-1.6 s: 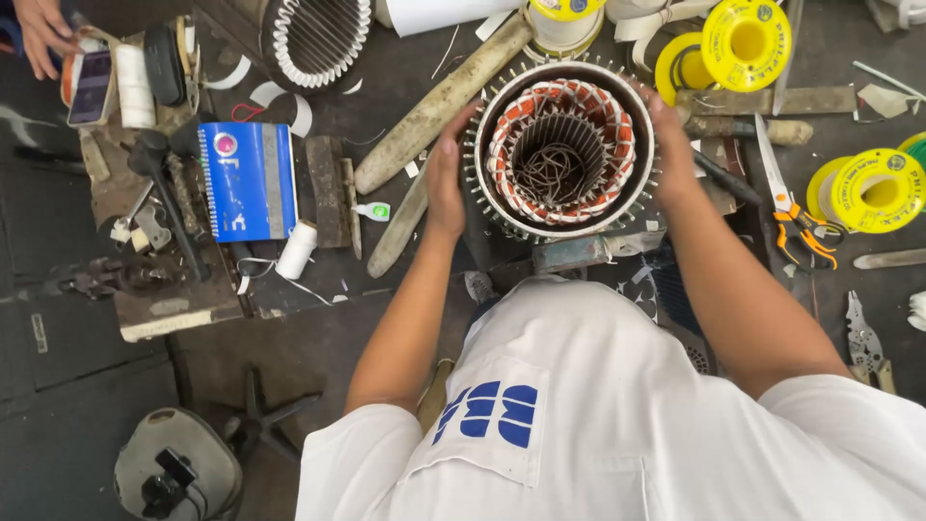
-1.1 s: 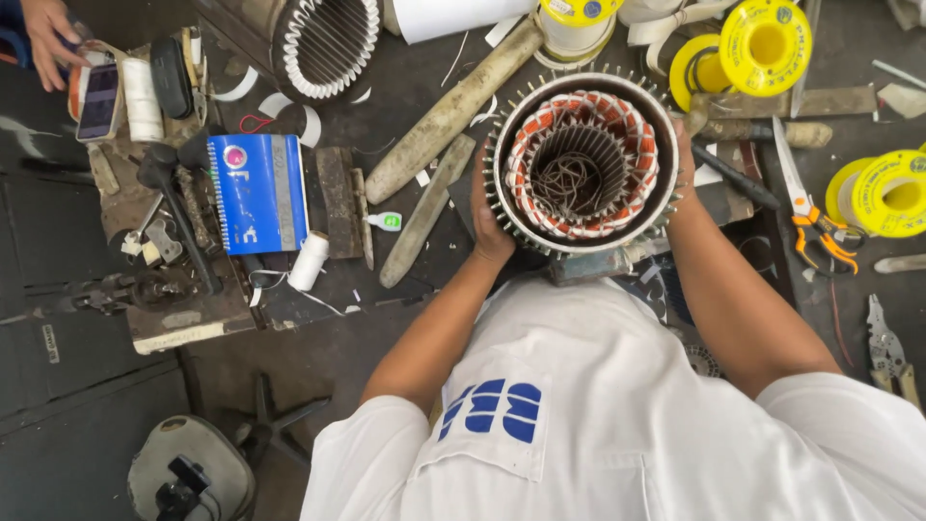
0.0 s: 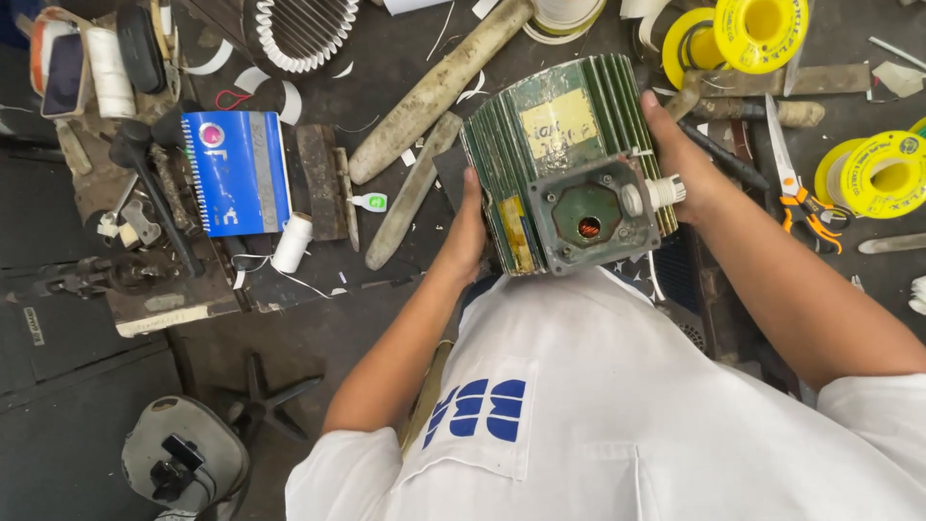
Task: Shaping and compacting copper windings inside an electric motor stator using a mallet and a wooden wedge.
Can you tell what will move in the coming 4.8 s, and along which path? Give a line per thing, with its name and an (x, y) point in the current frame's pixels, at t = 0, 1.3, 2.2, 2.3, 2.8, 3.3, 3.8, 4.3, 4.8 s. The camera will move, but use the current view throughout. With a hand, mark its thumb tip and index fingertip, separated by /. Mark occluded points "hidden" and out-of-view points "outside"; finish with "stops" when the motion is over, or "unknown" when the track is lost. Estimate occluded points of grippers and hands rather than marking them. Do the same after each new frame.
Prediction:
green finned motor stator with copper windings: (567, 166) (567, 158) (567, 155) (571, 156) (579, 155) (588, 157) (583, 157) (576, 157) (573, 163)
left hand: (467, 174)/(472, 169) (462, 160)/(472, 112) (464, 181)/(463, 146) (448, 162)/(446, 132) (503, 175)/(499, 138) (519, 145)/(520, 97) (509, 156)/(494, 129) (513, 139)/(503, 115) (518, 121)/(523, 102)
right hand: (649, 91)/(624, 118) (689, 107)/(612, 71) (607, 128)/(626, 87) (609, 167)/(631, 127) (716, 153)/(718, 106) (695, 153)/(696, 106) (612, 135)/(588, 91) (618, 101)/(608, 99) (581, 95)/(550, 82)

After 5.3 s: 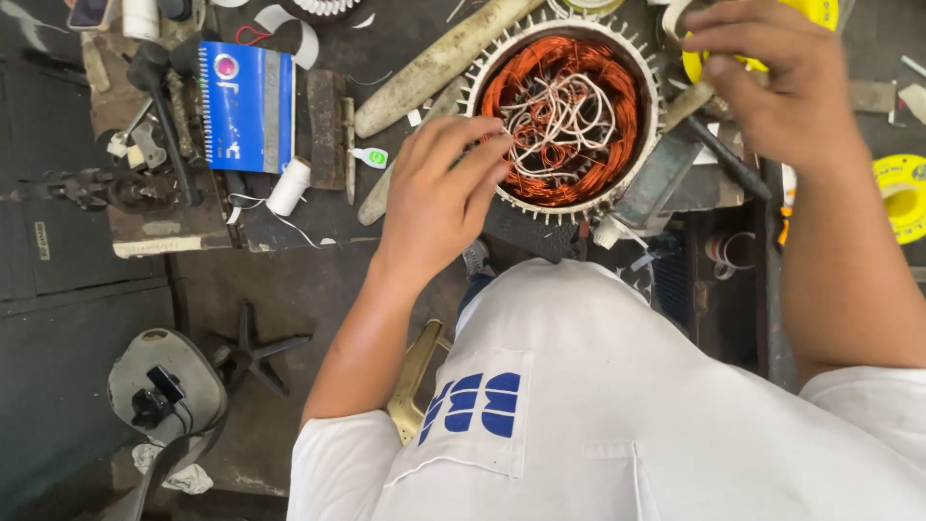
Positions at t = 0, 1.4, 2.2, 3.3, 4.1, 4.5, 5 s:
flat tapered wooden wedge: (379, 195) (379, 195) (379, 195) (722, 82) (729, 17) (698, 46) (719, 20)
left hand: (505, 164)/(512, 141) (535, 98)/(564, 85) unknown
right hand: (710, 55)/(689, 44) (756, 168)/(746, 162) (758, 156)/(749, 149) (661, 53)/(643, 39) (615, 73)/(655, 70) (604, 97)/(639, 87) (620, 87)/(658, 74)

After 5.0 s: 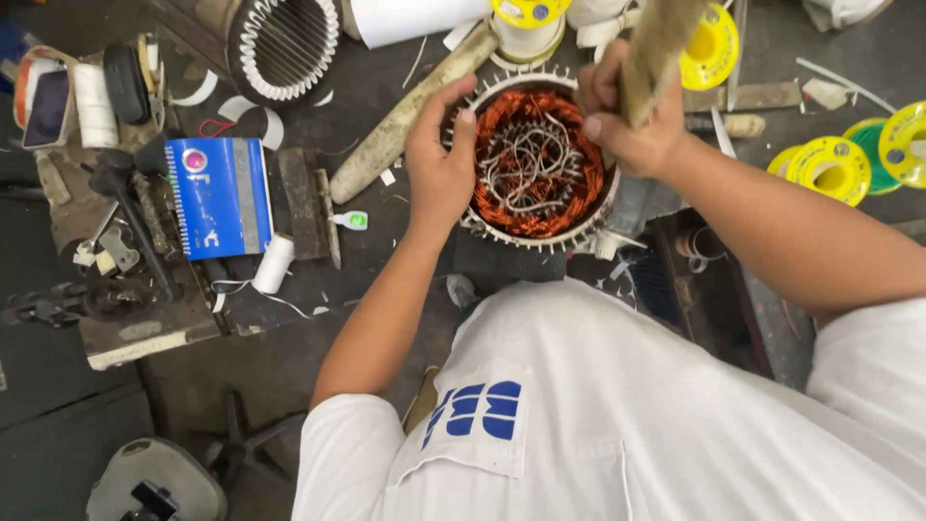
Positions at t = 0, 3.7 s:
flat tapered wooden wedge: (654, 61) (533, 84)
black mallet with taped handle: (712, 124) (811, 241)
left hand: (471, 113)/(478, 83) (586, 9)/(582, 48)
right hand: (588, 127)/(618, 112) (764, 280)/(828, 225)

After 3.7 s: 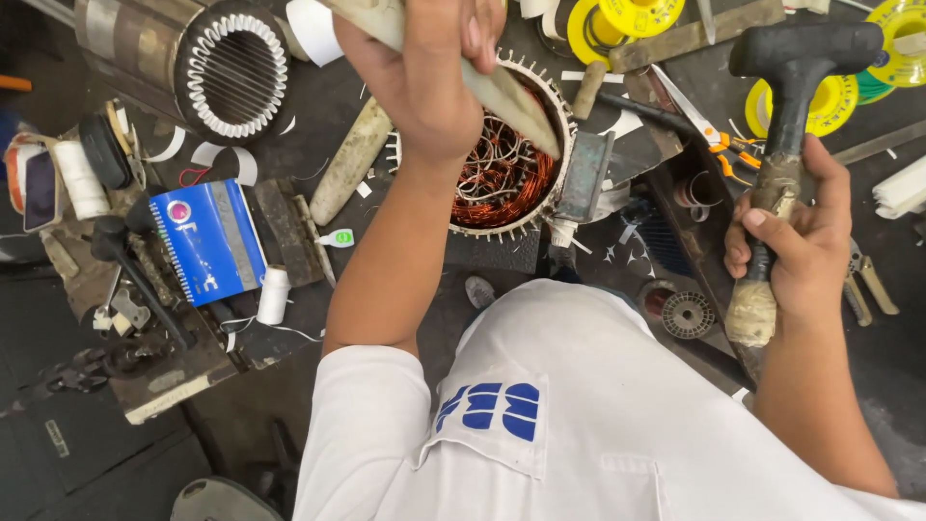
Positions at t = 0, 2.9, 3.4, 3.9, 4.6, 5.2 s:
flat tapered wooden wedge: (456, 65) hidden (545, 86) (406, 200) (360, 238) (370, 231)
black mallet with taped handle: (781, 166) (775, 193) (671, 245) (613, 189) (627, 170) (755, 178)
right hand: (748, 216)/(806, 144) (762, 191)/(848, 127) (630, 282)/(706, 219) (587, 167)/(608, 137) (608, 87)/(621, 128) (763, 215)/(775, 176)

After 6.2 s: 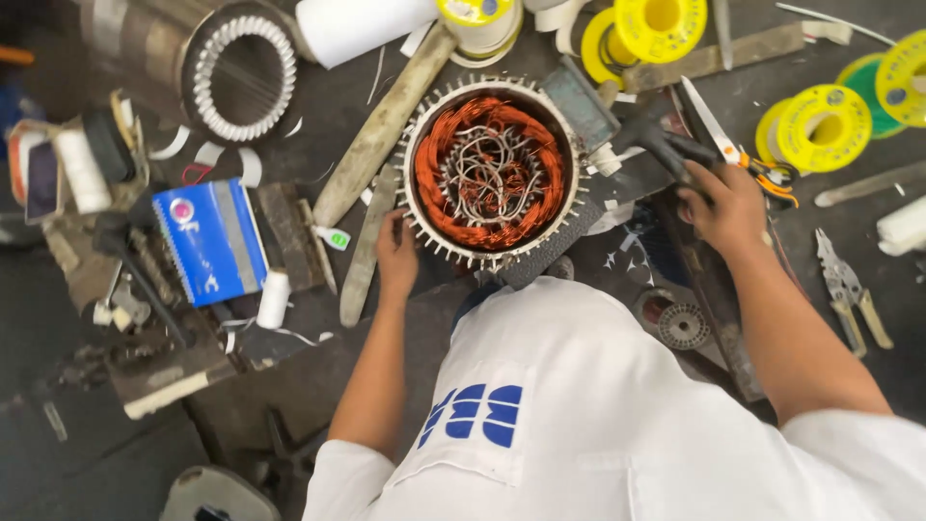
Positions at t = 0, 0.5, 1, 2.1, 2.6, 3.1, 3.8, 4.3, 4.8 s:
green finned motor stator with copper windings: (489, 171) (484, 177) (467, 175) (532, 190) outside outside outside outside outside
flat tapered wooden wedge: (368, 246) (368, 246) (368, 246) (368, 246) (368, 246) (368, 246) (368, 246) (368, 246) (393, 161)
black mallet with taped handle: (673, 156) (674, 142) (674, 105) (680, 117) (680, 117) (680, 117) (680, 117) (680, 117) (731, 131)
left hand: (407, 222)/(410, 215) (418, 223)/(406, 199) (391, 236)/(373, 205) (591, 76)/(616, 75) (900, 261)/(899, 272) outside outside (609, 234)/(612, 225) (409, 172)/(381, 146)
right hand: (682, 190)/(691, 164) (675, 164)/(688, 144) (683, 120)/(709, 93) (630, 146)/(634, 176) outside outside outside (787, 276)/(798, 261) (709, 141)/(739, 116)

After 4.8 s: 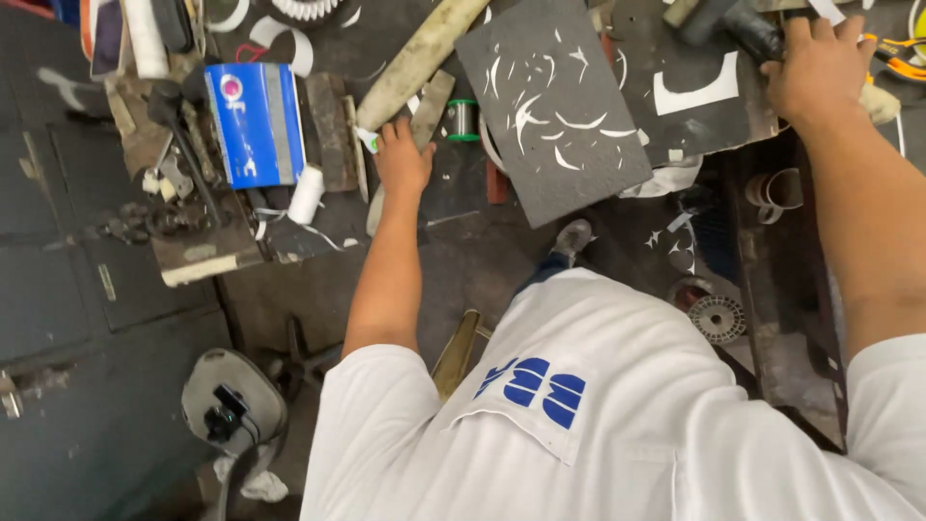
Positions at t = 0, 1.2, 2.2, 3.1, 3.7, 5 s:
flat tapered wooden wedge: (415, 137) outside outside outside outside outside
black mallet with taped handle: (781, 51) outside outside outside outside outside
left hand: (430, 146)/(401, 124) outside outside outside outside outside
right hand: (758, 68)/(793, 32) outside outside outside outside outside

